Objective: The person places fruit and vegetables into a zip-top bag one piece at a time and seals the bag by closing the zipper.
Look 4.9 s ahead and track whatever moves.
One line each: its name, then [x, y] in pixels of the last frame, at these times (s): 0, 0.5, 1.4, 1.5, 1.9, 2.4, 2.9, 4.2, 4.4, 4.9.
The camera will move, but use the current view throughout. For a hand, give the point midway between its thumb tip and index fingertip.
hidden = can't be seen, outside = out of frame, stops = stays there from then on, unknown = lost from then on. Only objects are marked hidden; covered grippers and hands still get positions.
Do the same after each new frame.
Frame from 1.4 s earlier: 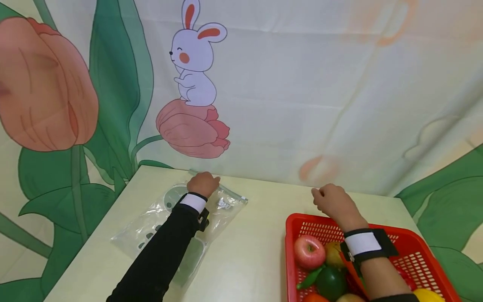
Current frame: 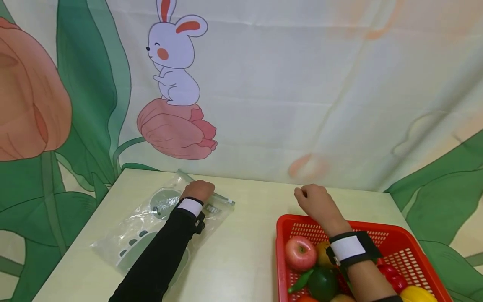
clear zip-top bag with dinosaur print: [164, 228] [165, 222] [186, 213] [188, 215] [194, 195] [197, 198] [197, 199] [195, 208] [197, 207] [191, 208]
red apple: [300, 253] [300, 253] [300, 253] [300, 253] [300, 253] [300, 253] [300, 253] [295, 255] [295, 254] [294, 244]
left hand: [209, 192] [211, 204] [229, 200] [230, 200] [203, 187] [196, 183] [205, 187] [209, 188] stops
right hand: [298, 195] [270, 197] [251, 199] [252, 199] [268, 196] [273, 197] [274, 197] [283, 255] [283, 254] [286, 237]

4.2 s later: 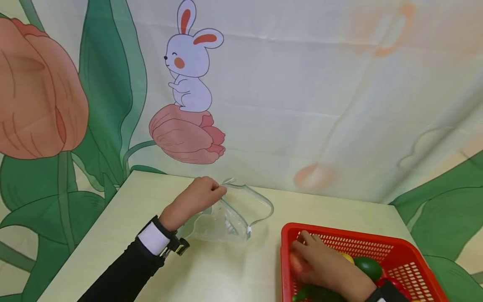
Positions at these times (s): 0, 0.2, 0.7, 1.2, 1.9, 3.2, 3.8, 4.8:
red apple: [301, 262] [302, 262] [302, 251] [286, 220] [243, 206] [221, 212] [221, 212] [222, 204]
left hand: [218, 193] [219, 194] [217, 195] [219, 195] [221, 194] [223, 192] [222, 192] [216, 183]
right hand: [288, 262] [289, 260] [293, 244] [278, 212] [239, 198] [242, 203] [258, 199] [276, 208]

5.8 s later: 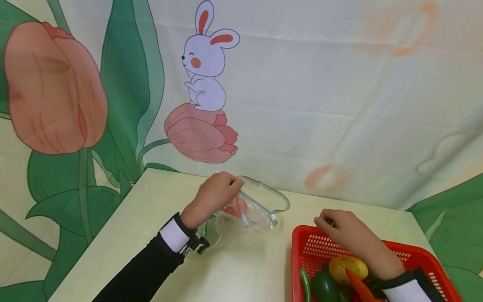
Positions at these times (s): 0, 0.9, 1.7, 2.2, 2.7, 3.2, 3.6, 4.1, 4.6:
dark green avocado: [325, 286] [320, 278] [312, 247] [300, 212] [263, 186] [256, 200] [257, 204] [241, 215] [241, 215]
right hand: [313, 223] [308, 279] [297, 249] [285, 211] [254, 184] [250, 199] [253, 202] [260, 199] [290, 208]

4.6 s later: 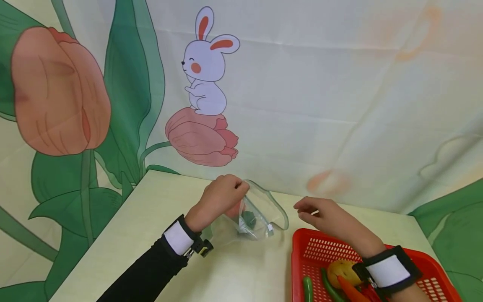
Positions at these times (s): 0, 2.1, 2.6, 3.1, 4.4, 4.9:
clear zip-top bag with dinosaur print: [241, 218] [240, 218] [241, 218] [240, 217] [238, 219] [230, 206]
dark green avocado: [247, 221] [247, 221] [247, 221] [247, 221] [247, 221] [234, 216]
green chili pepper: [308, 290] [304, 283] [304, 267] [300, 230] [240, 235] [229, 226]
left hand: [238, 191] [237, 191] [237, 191] [236, 191] [236, 190] [226, 174]
right hand: [294, 211] [294, 282] [298, 256] [295, 225] [268, 206] [270, 197]

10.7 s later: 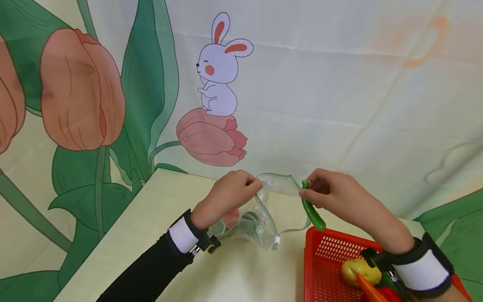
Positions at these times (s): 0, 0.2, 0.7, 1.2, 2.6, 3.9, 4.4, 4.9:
green chili pepper: [312, 211] [303, 205] [281, 206] hidden hidden hidden hidden hidden
dark green avocado: [390, 279] [390, 279] [390, 279] [390, 279] [390, 279] [396, 284] [385, 260] [347, 227]
right hand: [300, 193] [292, 188] [274, 206] [264, 218] [378, 265] [374, 285] [366, 255] [326, 220]

